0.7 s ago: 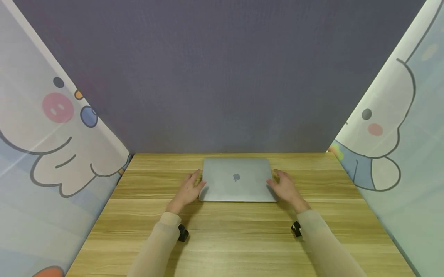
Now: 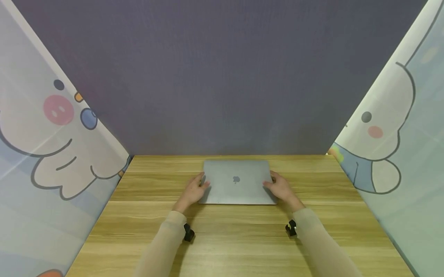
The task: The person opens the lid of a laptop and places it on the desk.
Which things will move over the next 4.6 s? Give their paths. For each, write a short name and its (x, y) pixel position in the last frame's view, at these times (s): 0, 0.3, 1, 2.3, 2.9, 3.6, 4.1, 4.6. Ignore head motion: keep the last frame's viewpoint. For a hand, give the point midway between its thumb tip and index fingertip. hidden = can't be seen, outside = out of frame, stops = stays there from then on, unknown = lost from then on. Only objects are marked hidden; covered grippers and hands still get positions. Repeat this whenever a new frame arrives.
silver laptop: (237, 182) (237, 182) (237, 183) (237, 187) (236, 190) (239, 196) (240, 201) (239, 207)
left hand: (204, 179) (204, 179) (201, 185) (200, 189) (197, 192) (199, 198) (200, 203) (200, 209)
right hand: (269, 178) (269, 180) (272, 183) (274, 187) (274, 190) (279, 197) (281, 200) (281, 206)

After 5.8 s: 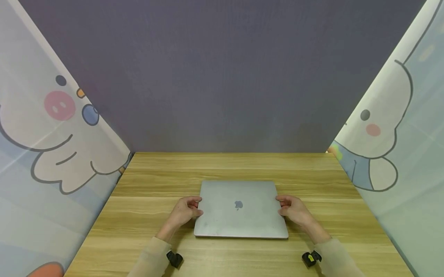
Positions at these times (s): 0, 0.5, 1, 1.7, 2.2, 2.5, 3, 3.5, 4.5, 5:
left hand: (200, 211) (200, 212) (200, 212) (198, 213) (198, 214) (199, 215) (200, 221) (201, 226) stops
right hand: (279, 210) (279, 211) (279, 212) (278, 213) (267, 215) (260, 220) (252, 225) (245, 231) (244, 235) (245, 236)

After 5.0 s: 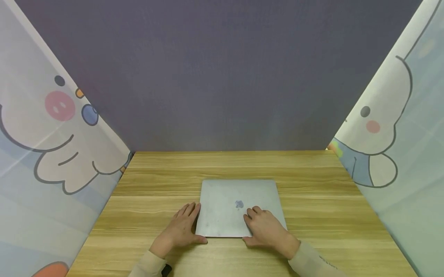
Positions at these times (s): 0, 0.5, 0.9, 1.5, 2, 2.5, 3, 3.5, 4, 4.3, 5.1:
right hand: (245, 233) (245, 233) (246, 233) (247, 234) (248, 233) (247, 230) (246, 225) (245, 223) (245, 221) (246, 218) (250, 202)

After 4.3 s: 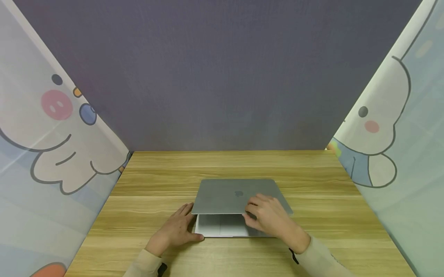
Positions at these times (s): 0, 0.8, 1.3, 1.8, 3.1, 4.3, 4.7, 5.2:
right hand: (245, 218) (250, 202) (253, 194) (253, 188) (251, 179) (249, 166) (249, 163) (248, 157)

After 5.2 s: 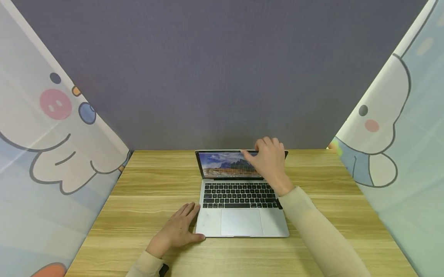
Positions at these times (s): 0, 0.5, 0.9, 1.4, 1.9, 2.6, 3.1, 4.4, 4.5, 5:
right hand: (250, 154) (249, 149) (248, 146) (248, 142) (248, 140) (247, 137) stops

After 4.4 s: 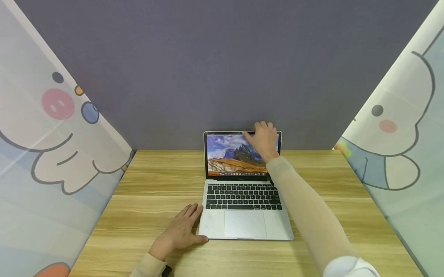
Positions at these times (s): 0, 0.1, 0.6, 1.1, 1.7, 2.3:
right hand: (250, 133) (250, 133) (250, 133) (251, 133) (254, 135) (260, 146)

